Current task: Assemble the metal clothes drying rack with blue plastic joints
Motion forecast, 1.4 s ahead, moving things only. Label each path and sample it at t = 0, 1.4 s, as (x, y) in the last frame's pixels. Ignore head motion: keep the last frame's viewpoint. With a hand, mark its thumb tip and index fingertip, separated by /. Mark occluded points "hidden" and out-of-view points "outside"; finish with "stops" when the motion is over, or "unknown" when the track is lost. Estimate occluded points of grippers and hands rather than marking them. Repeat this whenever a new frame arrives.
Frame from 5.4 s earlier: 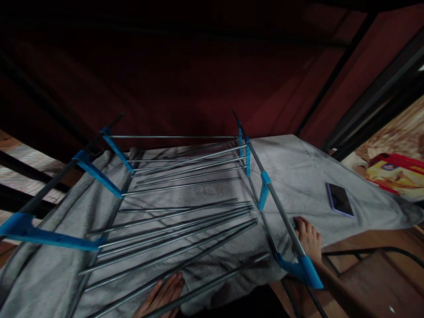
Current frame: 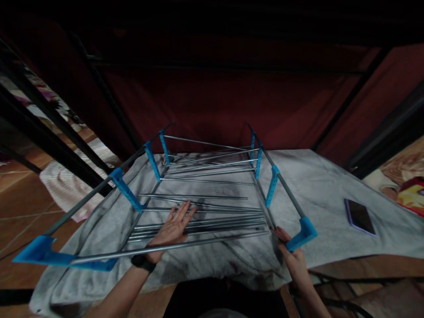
metal drying rack frame with blue joints: (209, 181) (208, 172)
bunch of loose metal rods: (202, 221) (208, 190)
left hand: (186, 234)/(196, 210) (194, 199)/(200, 182)

